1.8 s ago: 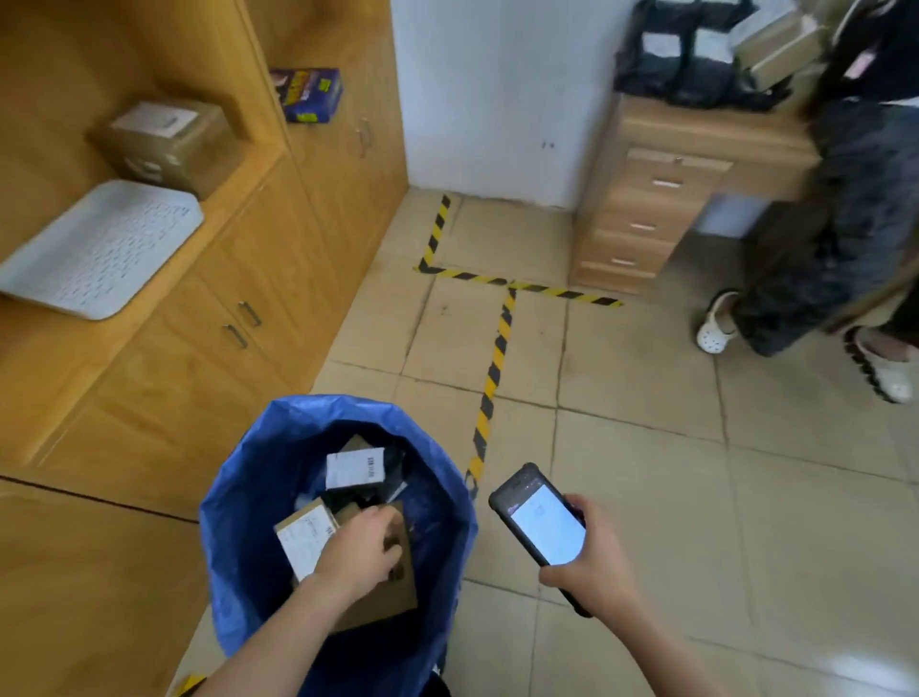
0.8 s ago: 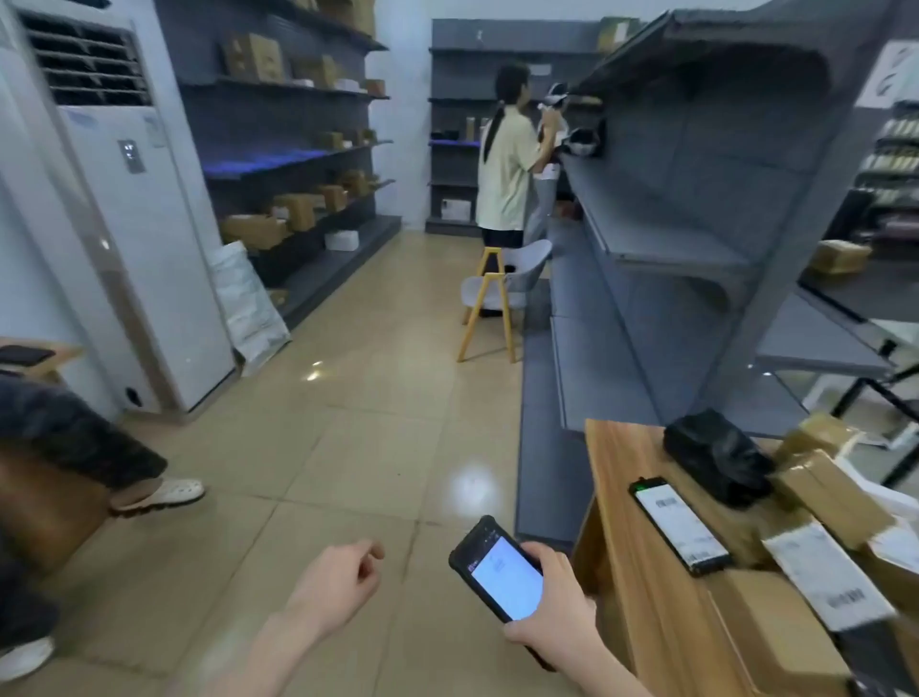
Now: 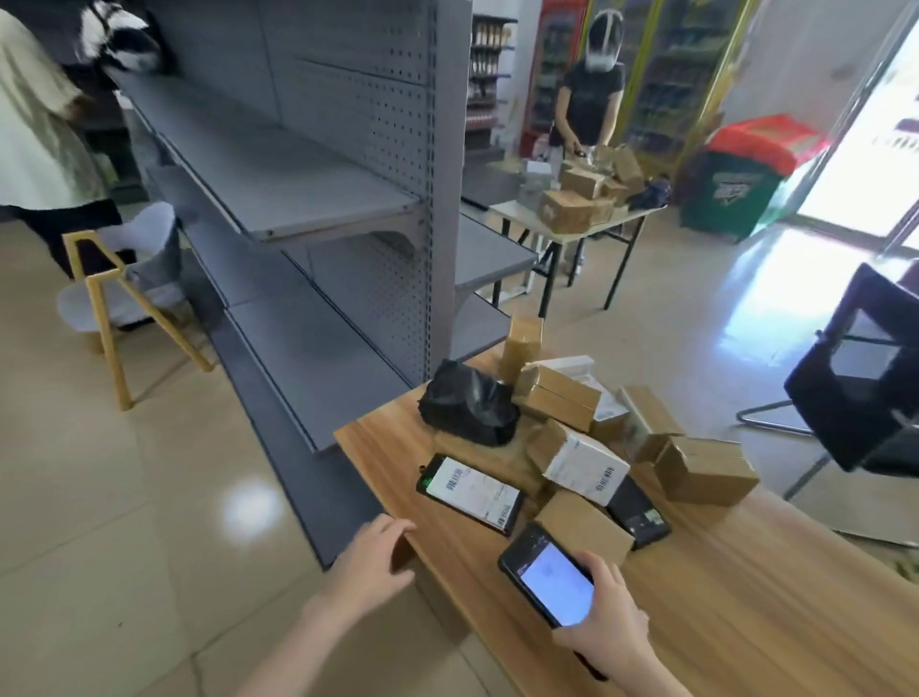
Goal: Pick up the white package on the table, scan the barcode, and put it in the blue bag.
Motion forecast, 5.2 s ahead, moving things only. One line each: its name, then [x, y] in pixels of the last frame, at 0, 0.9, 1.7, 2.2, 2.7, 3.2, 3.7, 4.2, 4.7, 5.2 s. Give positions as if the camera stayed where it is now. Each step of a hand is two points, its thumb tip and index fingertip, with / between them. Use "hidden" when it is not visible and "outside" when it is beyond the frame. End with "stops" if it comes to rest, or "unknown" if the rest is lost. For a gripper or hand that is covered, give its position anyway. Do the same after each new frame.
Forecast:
black handheld barcode scanner: [550, 582] [530, 519] [485, 509] [514, 533] outside hidden hidden hidden hidden hidden
flat black packet with white label: [471, 493] [477, 490] [437, 483] [441, 503] [594, 681] outside hidden hidden hidden hidden
left hand: [416, 567]/[419, 525] [453, 493]/[458, 456] [410, 483]/[437, 452] [405, 508]/[435, 464] [535, 668]/[583, 602] outside unknown
right hand: [543, 620]/[574, 546] [520, 551]/[555, 497] [488, 531]/[506, 473] [503, 570]/[542, 509] outside unknown

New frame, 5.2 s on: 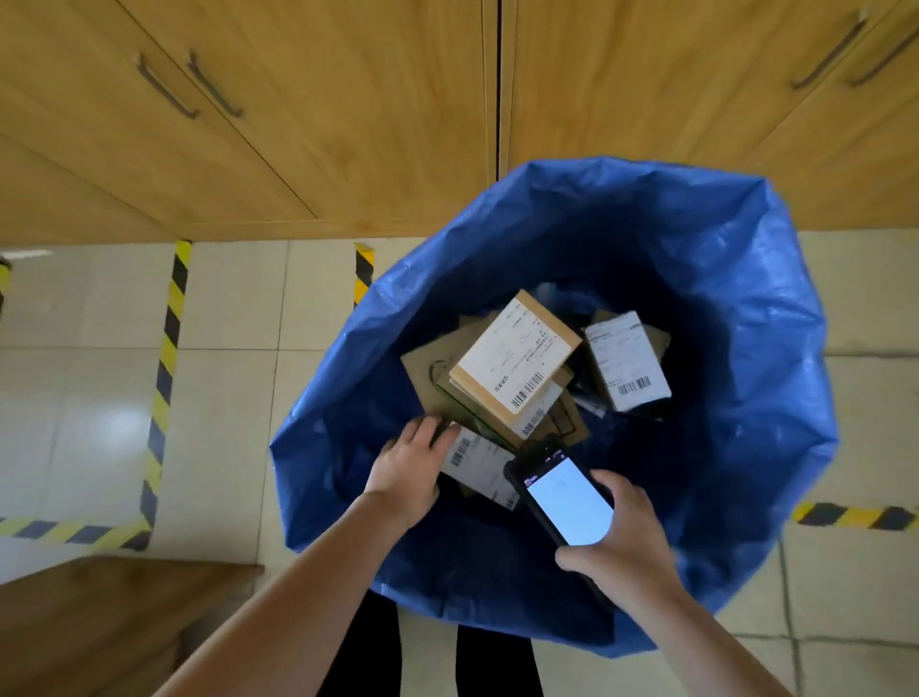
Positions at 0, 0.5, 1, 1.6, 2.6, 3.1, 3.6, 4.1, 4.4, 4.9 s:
black handheld barcode scanner: [564, 500] [491, 549] hidden hidden hidden hidden hidden hidden hidden hidden
flat black packet with white label: [478, 466] [462, 442] stops
left hand: [431, 475]/[455, 415] [328, 541]/[329, 455] unknown
right hand: [561, 552]/[590, 468] [497, 655]/[519, 482] unknown

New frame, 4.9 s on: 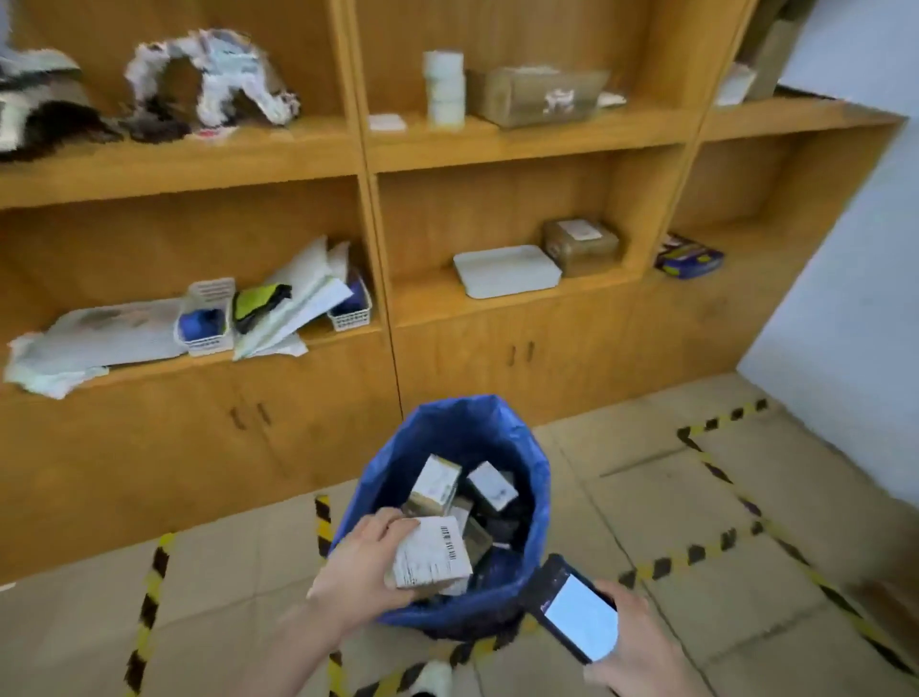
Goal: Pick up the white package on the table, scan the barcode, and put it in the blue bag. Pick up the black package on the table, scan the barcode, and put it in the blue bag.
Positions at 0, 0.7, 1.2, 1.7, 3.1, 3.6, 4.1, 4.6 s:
black handheld barcode scanner: [576, 612] [542, 519] [536, 533] [536, 518] [534, 496] [690, 667] hidden hidden
small cardboard box with white label: [428, 553] [490, 506] [490, 533] [495, 531] [493, 522] [493, 522] hidden hidden
left hand: [424, 590]/[420, 516] [477, 533]/[494, 510] [486, 561]/[511, 545] [490, 557]/[513, 554] [461, 538]/[483, 520] [552, 577]/[585, 557] outside unknown
right hand: [573, 654]/[588, 572] [529, 532]/[553, 518] [528, 559]/[550, 521] [530, 544]/[551, 507] [536, 528]/[548, 485] outside/[723, 669] unknown

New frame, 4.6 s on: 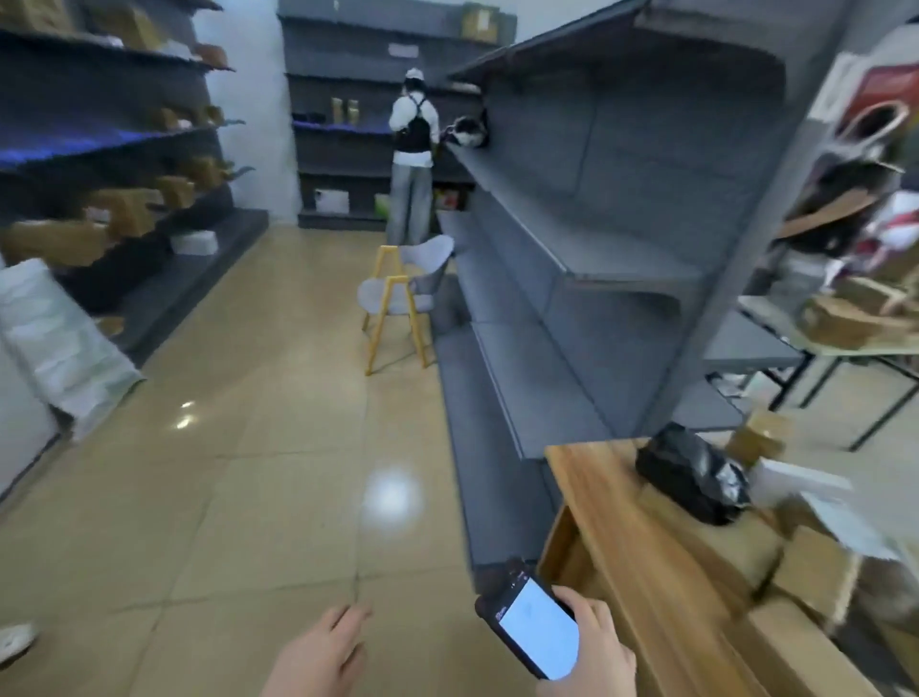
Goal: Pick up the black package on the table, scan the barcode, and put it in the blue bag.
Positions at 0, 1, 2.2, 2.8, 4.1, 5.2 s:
black handheld barcode scanner: [533, 624] [818, 605] [813, 550] [769, 510] [771, 474] hidden
black plastic-wrapped package: [692, 473] [755, 446] [747, 431] [717, 430] [706, 424] outside
left hand: [380, 672]/[370, 596] [712, 506]/[741, 474] [720, 476]/[717, 436] [676, 477]/[682, 417] [676, 459]/[695, 419] outside
right hand: [517, 645]/[559, 576] [796, 622]/[856, 589] [785, 567]/[842, 541] [759, 533]/[794, 492] [775, 495]/[784, 449] unknown

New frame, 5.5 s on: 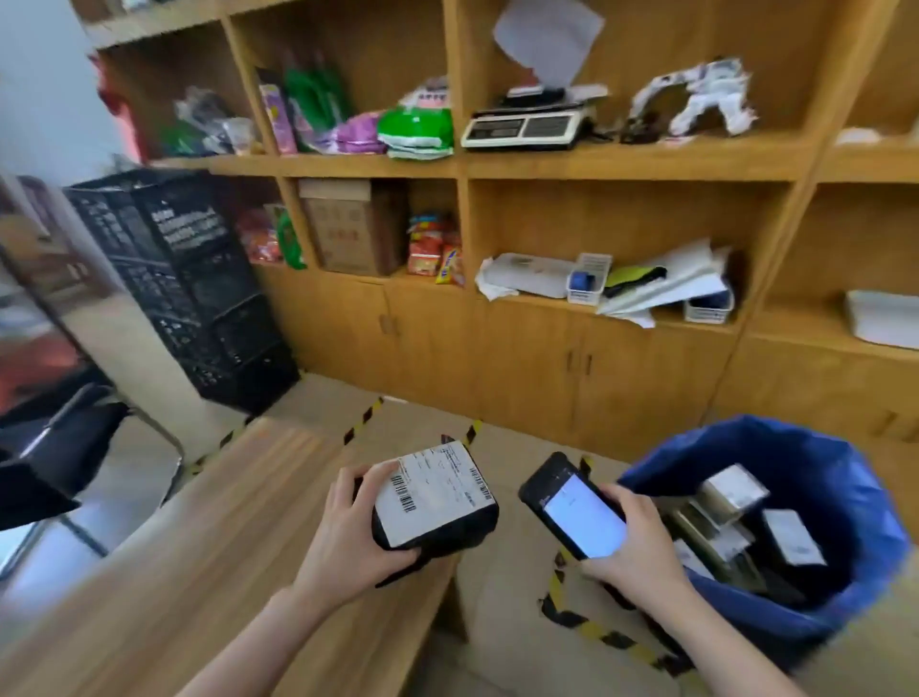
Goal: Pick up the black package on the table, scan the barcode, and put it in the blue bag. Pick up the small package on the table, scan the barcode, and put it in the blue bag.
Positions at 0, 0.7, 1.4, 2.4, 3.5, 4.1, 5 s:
black handheld barcode scanner: [577, 513] [876, 605] outside [904, 586] [907, 587] outside outside
black plastic-wrapped package: [435, 503] [703, 473] [807, 533] [791, 568] [812, 551] hidden hidden
left hand: [422, 550]/[400, 463] [679, 496]/[694, 442] [786, 543]/[798, 506] [771, 573]/[806, 559] [806, 539]/[823, 539] outside unknown
right hand: [572, 562]/[599, 483] [846, 633]/[888, 614] [913, 619]/outside [875, 595]/outside [869, 590]/outside outside unknown

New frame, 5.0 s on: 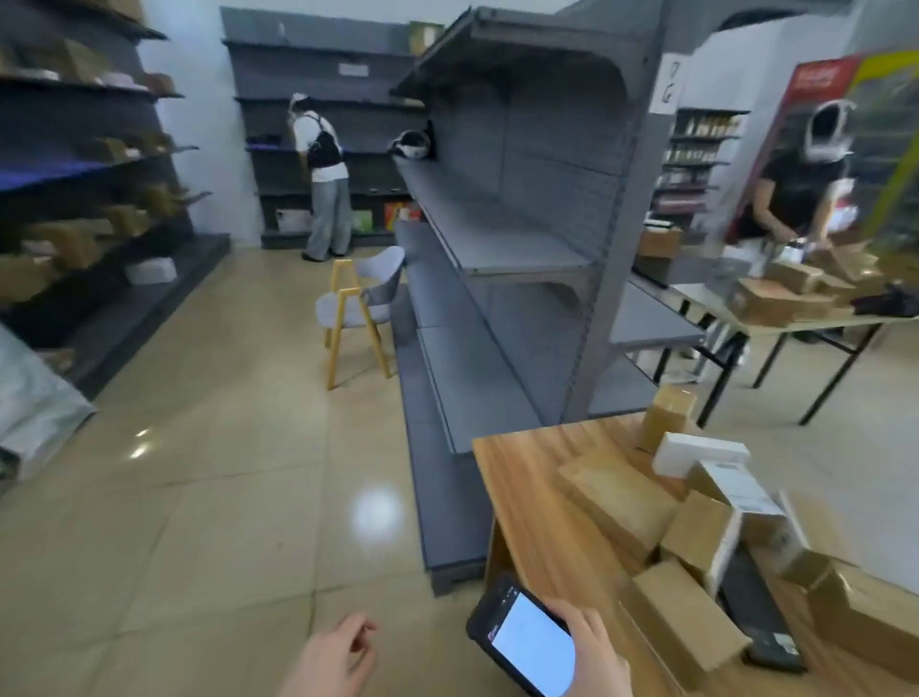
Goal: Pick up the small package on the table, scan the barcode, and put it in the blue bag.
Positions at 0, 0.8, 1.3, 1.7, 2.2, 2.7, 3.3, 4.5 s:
black handheld barcode scanner: [527, 639] [700, 568] [713, 521] [705, 507] [709, 502] [695, 498] [665, 490] [648, 475]
wide flat cardboard box: [617, 500] [617, 500] [631, 503] [643, 490] [627, 451] [640, 443] [602, 463] [589, 458]
left hand: [370, 665]/[382, 609] [598, 519]/[615, 477] [608, 512]/[653, 482] [610, 494]/[658, 474] [635, 432]/[642, 441] [619, 446]/[647, 419] [597, 470]/[615, 439] [544, 452]/[587, 445]
right hand: [527, 631]/[557, 576] [678, 573]/[735, 552] [698, 517]/[753, 512] [674, 515]/[732, 500] [680, 512]/[740, 500] [665, 506]/[724, 493] [642, 502]/[694, 483] [646, 490]/[673, 459]

